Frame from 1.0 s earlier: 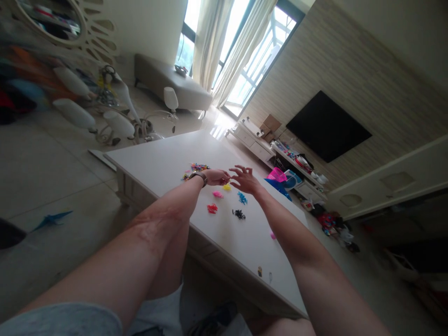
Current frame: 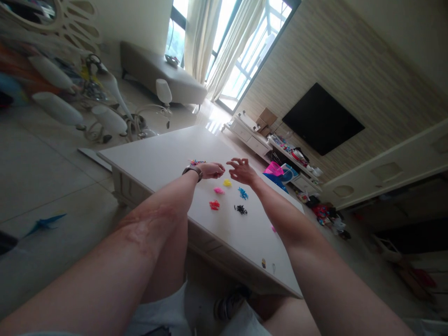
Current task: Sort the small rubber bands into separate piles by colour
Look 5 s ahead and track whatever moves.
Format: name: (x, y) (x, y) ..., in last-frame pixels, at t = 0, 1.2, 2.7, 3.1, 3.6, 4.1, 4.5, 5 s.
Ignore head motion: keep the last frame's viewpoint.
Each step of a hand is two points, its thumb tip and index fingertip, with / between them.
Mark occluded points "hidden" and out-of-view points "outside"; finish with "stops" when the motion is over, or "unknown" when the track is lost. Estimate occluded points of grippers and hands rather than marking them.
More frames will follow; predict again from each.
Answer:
left hand: (224, 176)/(224, 172) (225, 178)/(219, 175) (236, 205)/(232, 205) (210, 204)/(210, 203) (247, 217)/(245, 214) (260, 225)/(256, 222) stops
right hand: (234, 174)/(233, 176) (242, 185)/(240, 186) (256, 228)/(251, 221) (258, 229)/(254, 227) (255, 226)/(254, 223) (258, 225)/(257, 227) stops

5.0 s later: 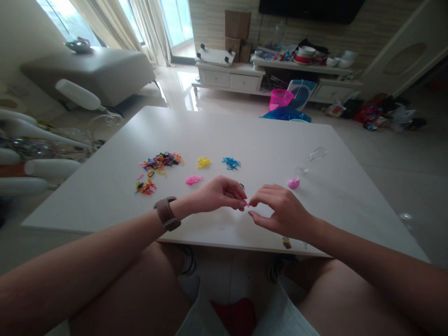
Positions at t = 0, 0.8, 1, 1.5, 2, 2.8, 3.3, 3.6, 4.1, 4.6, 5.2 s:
left hand: (248, 208)/(246, 201) (247, 213)/(245, 207) (248, 213)/(247, 206) (241, 206)/(240, 207) (224, 185)/(221, 186) (184, 173)/(182, 174) (154, 182)/(149, 179) (156, 182)/(150, 182) (152, 181)/(147, 178) (153, 174)/(144, 174) (149, 176)/(145, 172)
right hand: (251, 210)/(252, 210) (252, 205)/(254, 210) (252, 206)/(254, 211) (257, 207)/(259, 212) (256, 203)/(257, 208) (269, 208)/(267, 214) (275, 211)/(272, 215) (274, 213)/(271, 215) (276, 214)/(273, 217) (276, 216)/(274, 219) (271, 217)/(271, 220)

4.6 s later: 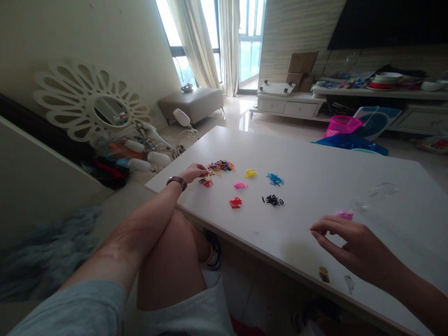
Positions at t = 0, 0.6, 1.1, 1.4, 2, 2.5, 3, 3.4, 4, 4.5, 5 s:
left hand: (212, 174)/(207, 172) (210, 175)/(207, 171) (207, 180)/(201, 179) (205, 183)/(199, 181) (206, 180)/(203, 178) (217, 172)/(213, 172) (254, 187)/(250, 193) (256, 186)/(251, 193) (255, 188)/(250, 195) (251, 191)/(247, 194) (250, 191)/(246, 194)
right hand: (315, 235)/(312, 238) (310, 235)/(309, 240) (309, 238)/(310, 243) (309, 238)/(310, 243) (306, 238)/(308, 243) (299, 227)/(300, 232) (262, 179)/(260, 185) (261, 191)/(258, 190) (253, 192)/(253, 194) (250, 194)/(251, 196) (250, 195)/(251, 197)

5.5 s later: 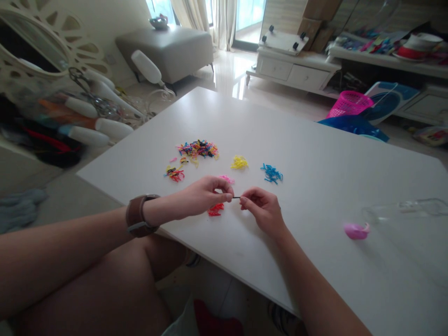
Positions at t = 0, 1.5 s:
black rubber band: (237, 197) (269, 199)
left hand: (239, 201)/(232, 203) (242, 194)/(248, 193)
right hand: (240, 199)/(242, 201) (273, 198)/(275, 201)

